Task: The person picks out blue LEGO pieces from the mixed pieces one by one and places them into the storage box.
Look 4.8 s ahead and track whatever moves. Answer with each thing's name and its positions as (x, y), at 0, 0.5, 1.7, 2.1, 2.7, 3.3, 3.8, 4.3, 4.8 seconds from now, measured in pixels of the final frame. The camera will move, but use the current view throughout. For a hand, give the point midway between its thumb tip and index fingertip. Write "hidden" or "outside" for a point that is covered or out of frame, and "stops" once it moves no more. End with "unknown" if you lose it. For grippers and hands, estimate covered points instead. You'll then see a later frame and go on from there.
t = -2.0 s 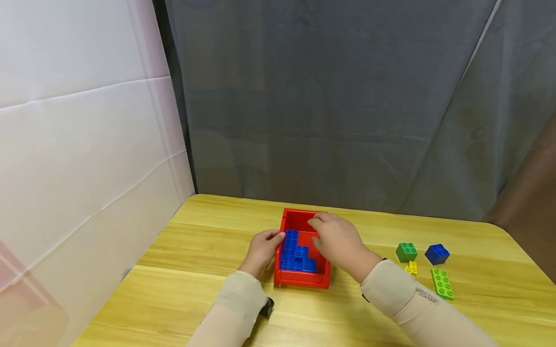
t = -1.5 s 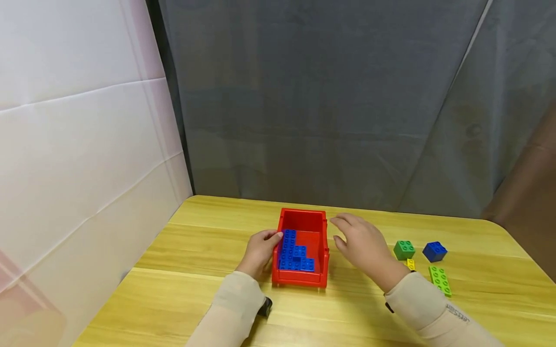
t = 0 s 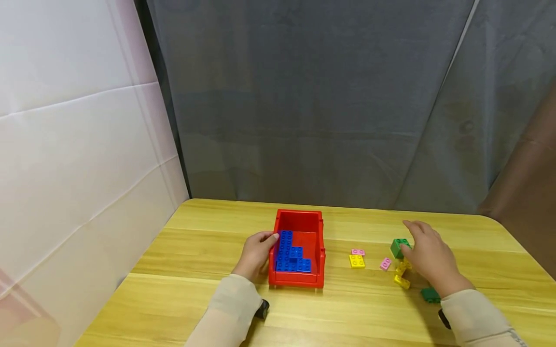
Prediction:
tall blue square LEGO brick: hidden hidden (429, 248) (429, 248) (430, 250) (429, 249) (425, 243) (414, 237) (404, 232)
right hand: (388, 233) (400, 236) (411, 242) (412, 243) (415, 242) (414, 242) (409, 235) (399, 230) (387, 226)

